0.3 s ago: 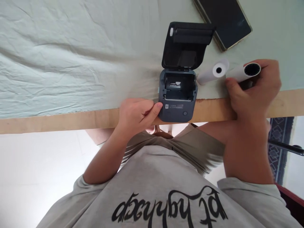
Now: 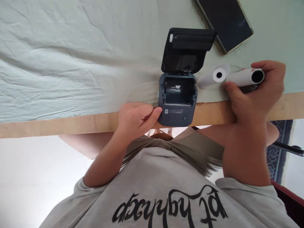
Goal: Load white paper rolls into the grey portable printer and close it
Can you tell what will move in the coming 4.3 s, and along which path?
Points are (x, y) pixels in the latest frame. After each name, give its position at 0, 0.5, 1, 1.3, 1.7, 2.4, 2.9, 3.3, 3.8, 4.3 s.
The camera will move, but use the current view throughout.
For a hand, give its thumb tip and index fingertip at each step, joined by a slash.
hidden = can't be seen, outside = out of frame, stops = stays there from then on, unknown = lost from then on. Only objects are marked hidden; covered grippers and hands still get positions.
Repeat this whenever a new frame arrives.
grey portable printer: (177, 98) (176, 97) (175, 98) (175, 98) (175, 97) (175, 98) (174, 99) (175, 99) (174, 100) (171, 101)
thick white paper roll with small core: (213, 77) (213, 77) (209, 81) (208, 81) (207, 85) (206, 83) (204, 82) (238, 79) (230, 80) (187, 82)
thin white paper roll with wide black core: (246, 77) (248, 64) stops
left hand: (159, 107)/(138, 121) (160, 110)/(140, 124) (159, 110)/(139, 125) (159, 111)/(140, 125) (159, 111)/(140, 126) (158, 112)/(139, 126) (158, 111)/(139, 125) (158, 112)/(140, 125) (158, 112)/(139, 126) (158, 113)/(141, 128)
right hand: (223, 89)/(247, 69) (240, 86)/(254, 74) (204, 93)/(217, 71) (197, 92)/(205, 76) (198, 95)/(198, 79) (199, 95)/(201, 73) (196, 92)/(199, 74) (228, 88)/(247, 62) (214, 95)/(230, 76) (184, 92)/(182, 83)

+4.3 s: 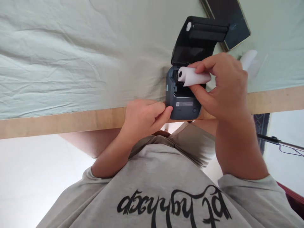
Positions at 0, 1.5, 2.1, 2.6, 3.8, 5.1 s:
grey portable printer: (183, 93) (200, 91) (187, 97) (181, 98) (185, 92) (187, 92)
thick white paper roll with small core: (194, 76) (189, 103) hidden hidden hidden hidden
left hand: (168, 106)/(151, 121) outside/(197, 35) (213, 62)/(194, 70) (218, 65)/(201, 70) (180, 120)/(172, 82) (181, 120)/(175, 84)
right hand: (192, 85)/(193, 76) (197, 112)/(189, 112) (196, 111)/(190, 111) (220, 103)/(221, 103) (206, 92)/(205, 74) (206, 92)/(203, 76)

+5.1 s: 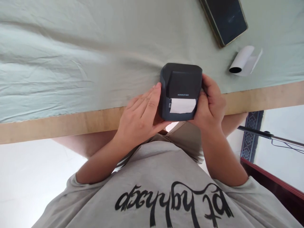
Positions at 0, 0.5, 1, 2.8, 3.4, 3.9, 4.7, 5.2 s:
thick white paper roll with small core: hidden hidden hidden (239, 72) (217, 65) stops
thin white paper roll with wide black core: (241, 60) (241, 60) (241, 60) (241, 60) (243, 59) (226, 77) (219, 88) (221, 83)
left hand: (174, 122)/(166, 85) (175, 119)/(168, 82) (172, 122)/(160, 81) (163, 128)/(169, 86) (163, 128)/(168, 89) stops

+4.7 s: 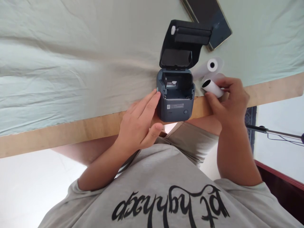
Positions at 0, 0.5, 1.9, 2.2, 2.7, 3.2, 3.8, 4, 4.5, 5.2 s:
grey portable printer: (176, 94) (176, 94) (174, 95) (174, 95) (175, 95) (178, 92) (187, 94) (181, 93) (181, 101) (179, 103)
thin white paper roll with wide black core: (213, 88) (214, 83) (194, 88) (179, 84) (179, 95) (183, 96) (183, 105) (183, 107) hidden hidden
left hand: (162, 129)/(166, 92) (163, 128)/(164, 93) (163, 128)/(164, 93) (163, 128)/(163, 93) (164, 128)/(165, 92) (148, 107)/(154, 85) (204, 50)/(205, 16) (221, 42)/(209, 48) (204, 63)/(187, 74) (203, 66)/(187, 76)
right hand: (207, 96)/(213, 86) (209, 93)/(211, 79) (198, 96)/(192, 80) (183, 89)/(180, 89) (182, 115)/(179, 110) (185, 120)/(178, 114) (187, 119)/(178, 116) (188, 119)/(179, 117) (188, 118)/(178, 118) (187, 119)/(181, 119)

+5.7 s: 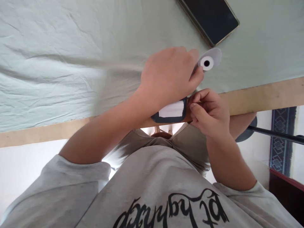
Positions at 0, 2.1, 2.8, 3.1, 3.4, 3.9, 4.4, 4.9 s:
grey portable printer: (171, 103) (165, 96) (161, 99) (158, 98) (158, 97) (161, 96) stops
thick white paper roll with small core: (205, 65) (205, 65) (205, 65) (205, 65) (205, 65) (205, 65) (201, 66) (197, 81)
thin white paper roll with wide black core: hidden hidden (172, 92) (191, 79) (260, 67) (240, 67) (238, 69) (238, 69)
left hand: (199, 71)/(186, 73) (168, 124)/(149, 90) (163, 123)/(149, 92) (157, 125)/(150, 93) (156, 123)/(149, 93) (155, 121)/(150, 92) stops
right hand: (188, 104)/(191, 106) (179, 102)/(192, 106) (176, 90)/(173, 83) (185, 92)/(198, 61) (253, 73)/(263, 62) (224, 81)/(248, 60) (193, 80)/(206, 60) (191, 90)/(189, 76)

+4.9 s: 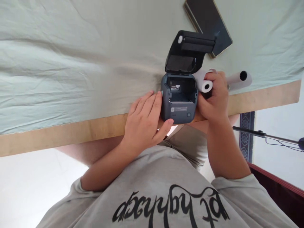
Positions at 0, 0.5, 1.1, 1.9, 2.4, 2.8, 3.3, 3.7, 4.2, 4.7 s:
grey portable printer: (179, 98) (180, 98) (180, 98) (182, 94) (184, 92) (183, 94) stops
thick white paper roll with small core: (204, 85) (206, 84) (205, 82) (214, 81) (212, 81) (209, 82) (211, 83) (210, 87) (208, 86) (207, 81)
left hand: (172, 120)/(162, 93) (173, 120)/(163, 93) (173, 120)/(163, 94) (173, 116)/(166, 91) (175, 115)/(167, 89) (173, 116)/(165, 90) (173, 115)/(166, 91) (174, 115)/(163, 91) stops
right hand: (197, 93)/(198, 81) (195, 94)/(199, 74) (197, 92)/(207, 68) (200, 93)/(209, 66) (200, 92)/(205, 68) (198, 96)/(199, 77) (198, 97)/(204, 72) (195, 98)/(204, 74) (195, 99)/(204, 72) (197, 95)/(210, 71)

